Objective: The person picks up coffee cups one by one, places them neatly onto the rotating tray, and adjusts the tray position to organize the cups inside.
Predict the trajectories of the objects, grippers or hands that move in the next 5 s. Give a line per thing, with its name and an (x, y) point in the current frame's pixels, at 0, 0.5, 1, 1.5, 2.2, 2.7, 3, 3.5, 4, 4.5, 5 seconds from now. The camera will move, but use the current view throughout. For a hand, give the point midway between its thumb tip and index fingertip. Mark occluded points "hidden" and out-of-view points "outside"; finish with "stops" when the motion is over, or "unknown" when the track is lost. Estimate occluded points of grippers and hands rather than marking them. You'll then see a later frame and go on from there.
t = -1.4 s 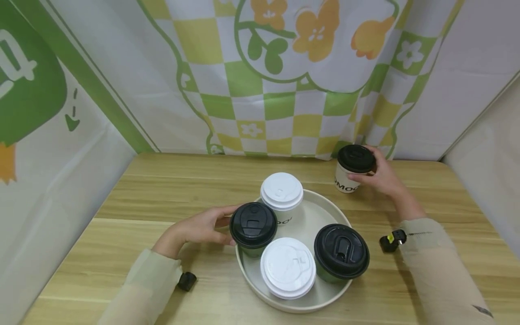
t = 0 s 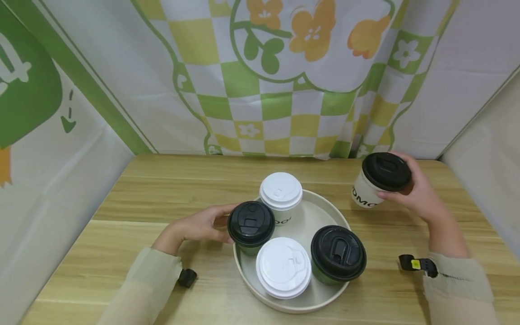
white paper cup with white lid: (281, 199) (281, 198) (281, 198) (283, 197) (291, 196) (295, 196) (297, 197) (300, 198) stops
green paper cup with black lid: (251, 228) (251, 227) (251, 227) (251, 225) (254, 216) (256, 212) (257, 211) (259, 208) stops
white paper cup with white lid: (283, 268) (281, 267) (281, 267) (278, 266) (270, 260) (265, 257) (264, 255) (261, 253) stops
green paper cup with black lid: (337, 255) (336, 257) (336, 257) (334, 259) (328, 265) (324, 268) (321, 270) (319, 272) stops
left hand: (236, 221) (235, 220) (223, 233) (226, 237) (230, 229) (234, 225) (234, 223) (235, 220) (225, 228) (223, 239) (225, 237)

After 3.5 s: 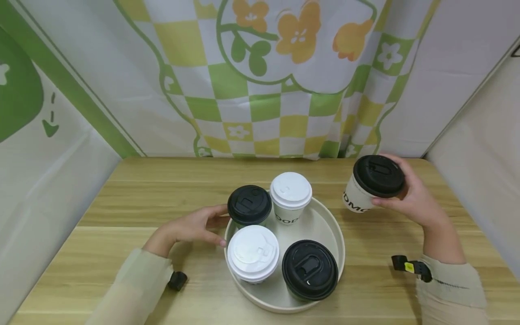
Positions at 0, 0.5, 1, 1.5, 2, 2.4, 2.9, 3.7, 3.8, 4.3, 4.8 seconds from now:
white paper cup with black lid: (372, 183) (371, 184) (371, 183) (371, 184) (371, 185) (371, 186) (368, 189) (358, 209) (355, 212) (346, 225) hidden
white paper cup with white lid: (290, 198) (291, 198) (290, 198) (293, 198) (298, 200) (301, 202) (303, 203) stops
green paper cup with black lid: (249, 209) (250, 209) (250, 209) (252, 207) (256, 203) (259, 202) (261, 200) stops
white paper cup with white lid: (253, 255) (253, 254) (253, 254) (251, 251) (248, 246) (247, 243) (246, 240) stops
green paper cup with black lid: (310, 271) (309, 270) (309, 271) (306, 272) (299, 274) (294, 275) (290, 276) (286, 275) stops
left hand: (226, 222) (216, 231) (214, 242) (216, 239) (219, 232) (222, 228) (224, 226) stops
right hand: (366, 178) (365, 179) (365, 179) (365, 179) (365, 180) (364, 182) (363, 185) (353, 206) (350, 208) (340, 220) unknown

